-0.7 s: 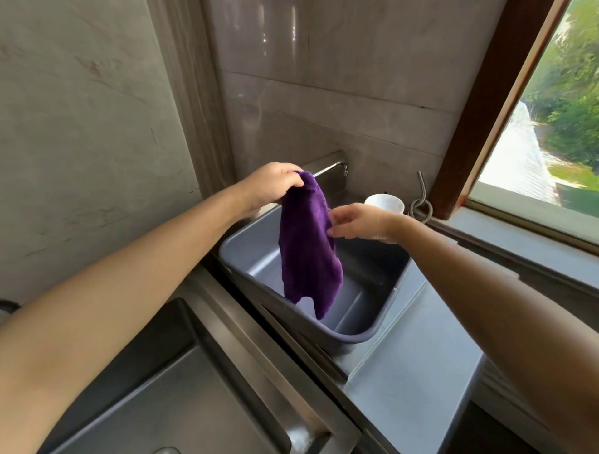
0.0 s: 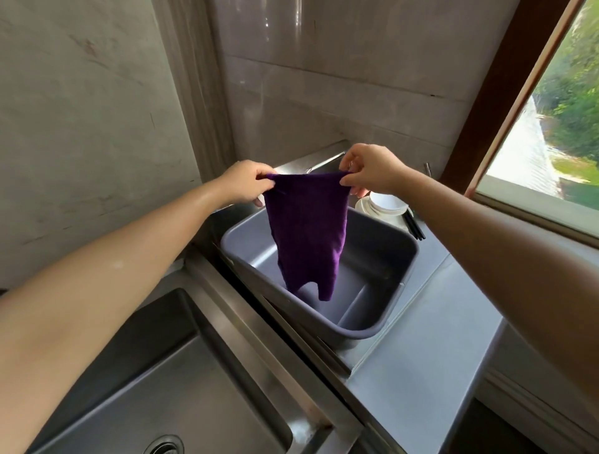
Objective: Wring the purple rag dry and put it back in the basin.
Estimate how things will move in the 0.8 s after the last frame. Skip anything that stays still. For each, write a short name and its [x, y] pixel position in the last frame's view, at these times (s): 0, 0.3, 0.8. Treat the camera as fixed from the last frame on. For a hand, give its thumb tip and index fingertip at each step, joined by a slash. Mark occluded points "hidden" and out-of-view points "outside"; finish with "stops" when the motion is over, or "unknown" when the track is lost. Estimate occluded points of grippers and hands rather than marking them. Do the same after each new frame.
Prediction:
purple rag: [308, 232] [297, 208] [327, 274]
left hand: [271, 182]/[283, 184] [261, 168]/[275, 168] [312, 270]/[314, 278]
right hand: [346, 181]/[344, 172] [339, 167]/[334, 163] [359, 246]/[352, 250]

